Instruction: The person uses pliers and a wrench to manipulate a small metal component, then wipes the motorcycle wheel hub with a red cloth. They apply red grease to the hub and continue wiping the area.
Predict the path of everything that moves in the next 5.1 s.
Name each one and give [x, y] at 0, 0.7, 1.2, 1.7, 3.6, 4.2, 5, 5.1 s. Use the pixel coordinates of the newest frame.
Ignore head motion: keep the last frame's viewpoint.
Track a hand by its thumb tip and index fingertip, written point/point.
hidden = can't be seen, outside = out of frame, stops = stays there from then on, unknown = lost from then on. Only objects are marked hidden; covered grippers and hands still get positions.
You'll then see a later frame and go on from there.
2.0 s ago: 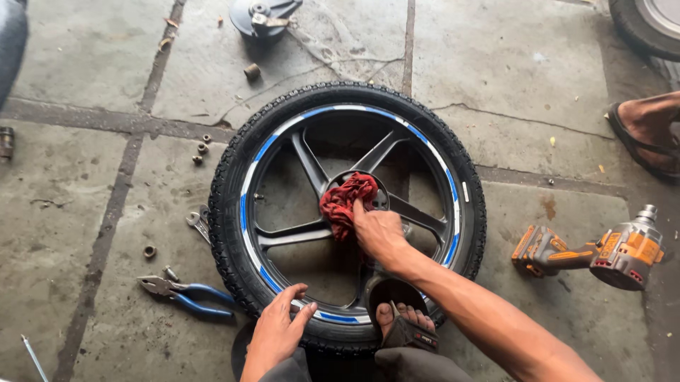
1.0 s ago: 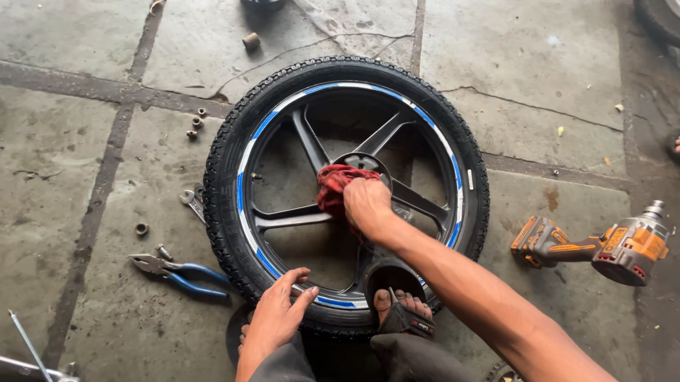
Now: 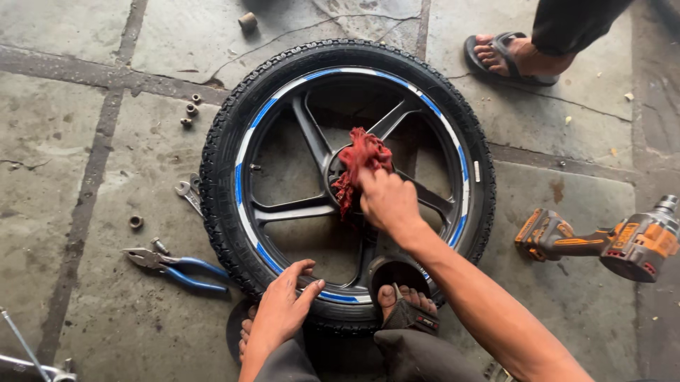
red cloth: [360, 164] [373, 170] [417, 214] [396, 223] stops
drum brake plate with shoes and lever: hidden hidden hidden hidden outside [306, 199] [311, 208] [314, 223]
left hand: [320, 283]/[309, 262] [311, 287]/[300, 267] [309, 297]/[304, 278] [314, 289]/[307, 264] [323, 143]/[285, 82] [302, 235]/[259, 186] [330, 231]/[310, 231] [333, 230]/[312, 236]
right hand: [365, 195]/[365, 173] [357, 176]/[361, 176] [457, 204]/[433, 190] [418, 199]/[395, 199] outside [346, 224]/[349, 239] [415, 234]/[418, 224] [409, 238]/[415, 228]

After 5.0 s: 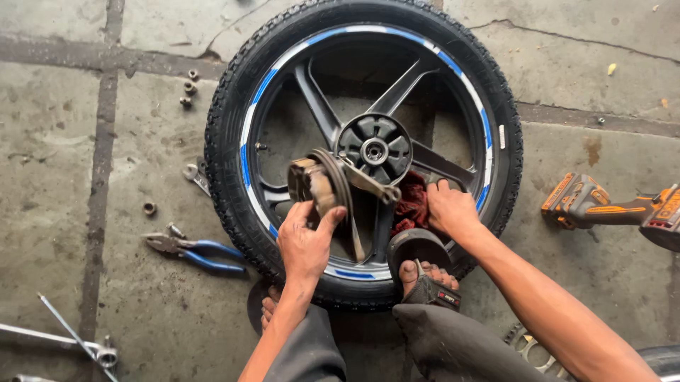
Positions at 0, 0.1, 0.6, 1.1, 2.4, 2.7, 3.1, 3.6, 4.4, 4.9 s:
red cloth: [411, 207] [411, 207] [415, 199] [421, 195] stops
drum brake plate with shoes and lever: [322, 187] [326, 202] [338, 223] [339, 221] [337, 227] [335, 228] [385, 230] [488, 256] [512, 297] [496, 297]
yellow tub of red grease: hidden hidden hidden hidden [130, 210] [165, 190] [177, 217] [179, 219] stops
red plastic lid: hidden hidden hidden hidden [103, 205] [144, 187] [156, 220] [156, 220] [135, 270] [181, 289]
left hand: [342, 209]/[322, 209] [345, 208]/[325, 214] [366, 240]/[348, 233] [355, 241]/[333, 228] [147, 199]/[61, 181] [185, 198]/[98, 157] [196, 217]/[112, 198] [196, 224]/[115, 194] [175, 255]/[90, 261] [227, 249]/[185, 266]
right hand: [432, 204]/[436, 193] [427, 208]/[432, 198] [443, 199]/[443, 182] [478, 187]/[478, 159] [395, 220]/[397, 189] [376, 192]/[374, 195] [451, 224]/[452, 213] [550, 263]/[549, 246] [495, 254]/[496, 249] [482, 254]/[487, 243]

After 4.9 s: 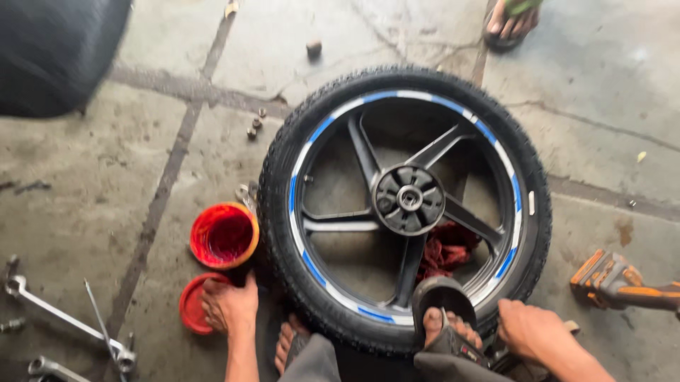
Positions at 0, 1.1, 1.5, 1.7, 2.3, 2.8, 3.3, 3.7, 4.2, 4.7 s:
red cloth: [446, 248] [446, 248] [446, 248] [439, 252] [469, 261] [465, 273] [436, 255] [416, 283] [396, 310] [381, 330]
yellow tub of red grease: [224, 236] [224, 236] [224, 236] [224, 236] [224, 236] [246, 282] [235, 269] stops
red plastic lid: [205, 303] [181, 324] stops
blue-handled pliers: [262, 259] [262, 259] [262, 259] [211, 289] [229, 314] stops
left hand: [251, 274]/[210, 283] [182, 216]/[182, 209] [252, 285]/[225, 282] [264, 276]/[239, 281] [248, 286]/[184, 260] [254, 312]/[237, 238] [418, 289]/[407, 210] [433, 261]/[441, 246] [385, 285]/[392, 277] [265, 305]/[245, 280]
right hand: [504, 324]/[510, 313] [477, 315]/[470, 293] [456, 273]/[458, 244] [451, 263]/[455, 242] [502, 267]/[496, 260] [502, 281]/[499, 273] [516, 261]/[506, 234] [415, 276]/[409, 244] [372, 315]/[366, 288] [402, 315]/[389, 304]

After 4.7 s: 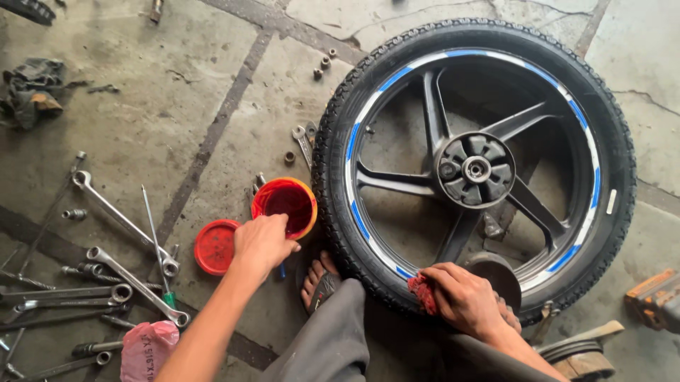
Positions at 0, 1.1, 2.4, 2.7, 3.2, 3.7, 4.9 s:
red cloth: [424, 292] [420, 296] [402, 306] [400, 304] [398, 306] [394, 305] [393, 308]
left hand: [299, 248]/[284, 221] [291, 248]/[282, 230] [426, 211]/[443, 175] [428, 199]/[445, 177] [435, 191]/[445, 169] [461, 209]/[433, 195] [415, 175]/[449, 173]
right hand: [435, 287]/[424, 273] [429, 288]/[421, 273] [409, 302]/[405, 285] [407, 303]/[404, 283] [407, 305]/[402, 286] [402, 307]/[399, 286] [397, 311]/[396, 290]

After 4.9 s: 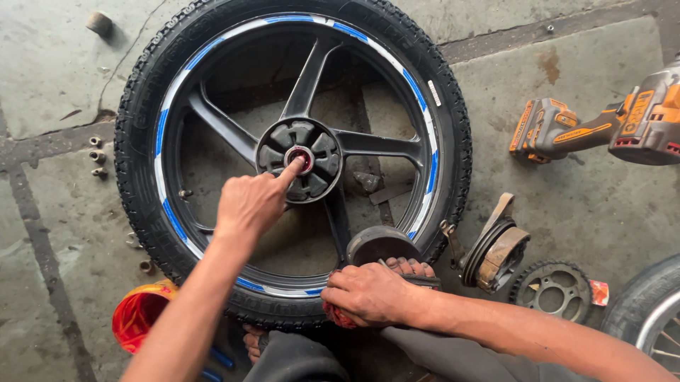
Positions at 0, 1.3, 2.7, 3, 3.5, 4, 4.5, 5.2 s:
red cloth: [338, 312] [338, 311] [343, 310] [343, 310] [362, 249] [362, 261] [353, 197] [366, 177]
left hand: [274, 182]/[302, 155] [310, 199]/[305, 153] [299, 208]/[293, 164] [293, 209]/[293, 162] [339, 223]/[368, 237] [335, 230]/[352, 236] [354, 239]/[358, 212] [287, 179]/[276, 168]
right hand: [343, 311]/[328, 297] [345, 309]/[328, 294] [346, 306]/[330, 291] [346, 305]/[331, 292] [350, 238]/[349, 213] [339, 231]/[345, 230] [355, 184]/[343, 189] [377, 152]/[352, 158]

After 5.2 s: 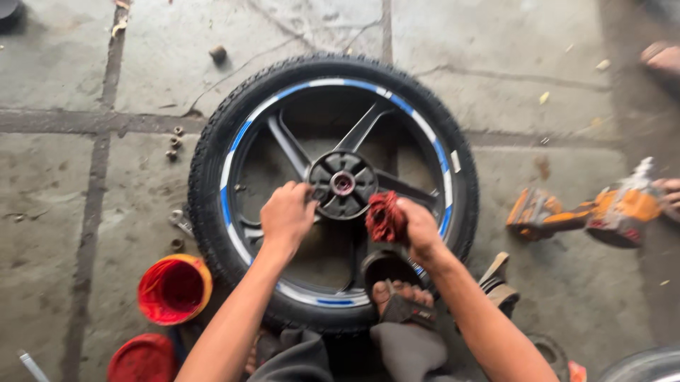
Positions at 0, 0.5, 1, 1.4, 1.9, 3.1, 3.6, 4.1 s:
red cloth: [385, 218] [384, 219] [353, 252] [363, 226] [386, 225] [371, 232] [365, 237] [363, 237]
small dark seal ring: [318, 193] [315, 195] hidden hidden hidden [322, 212] [368, 222] [358, 236]
left hand: [318, 203]/[312, 192] [311, 198]/[306, 195] [349, 215]/[344, 210] [354, 222]/[351, 219] [334, 217]/[335, 220] [320, 208]/[317, 211] [356, 224]/[353, 217] [346, 233]/[347, 221]
right hand: [399, 198]/[376, 199] [403, 201]/[380, 198] [356, 207]/[348, 211] [367, 219]/[367, 226] [399, 206]/[379, 212] [381, 209]/[360, 216] [371, 217]/[353, 214] [368, 219]/[357, 220]

